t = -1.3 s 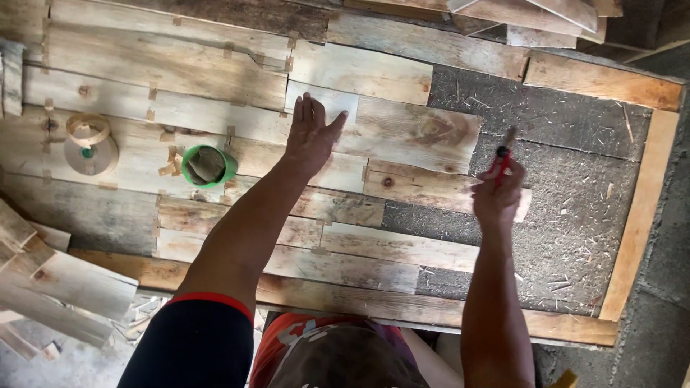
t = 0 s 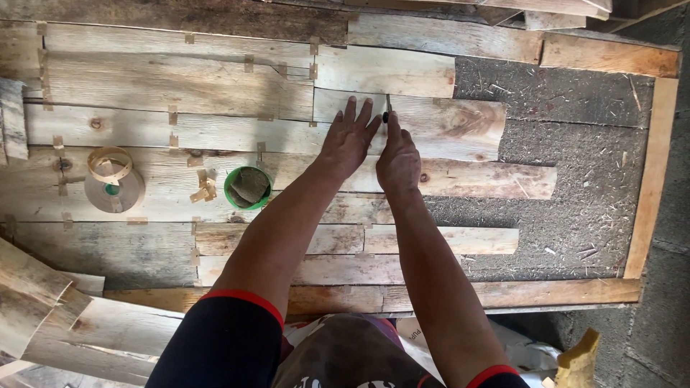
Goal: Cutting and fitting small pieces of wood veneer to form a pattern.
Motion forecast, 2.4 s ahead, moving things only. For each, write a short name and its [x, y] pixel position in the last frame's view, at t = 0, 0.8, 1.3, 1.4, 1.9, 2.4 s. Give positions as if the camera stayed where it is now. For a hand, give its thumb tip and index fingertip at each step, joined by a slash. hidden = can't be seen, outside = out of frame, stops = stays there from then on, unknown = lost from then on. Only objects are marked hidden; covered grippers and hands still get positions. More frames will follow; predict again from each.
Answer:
red utility knife: [387, 116] [387, 125] [386, 134] [385, 136] [392, 120] [388, 112]
left hand: [364, 141]/[379, 114] [357, 131]/[377, 109] [350, 129]/[377, 108] [351, 128]/[377, 108] [354, 133]/[376, 109] [362, 137]/[378, 110]
right hand: [390, 148]/[396, 109] [392, 138]/[389, 119] [390, 148]/[388, 131] [391, 149]/[388, 134] [395, 139]/[396, 116] [390, 131]/[396, 108]

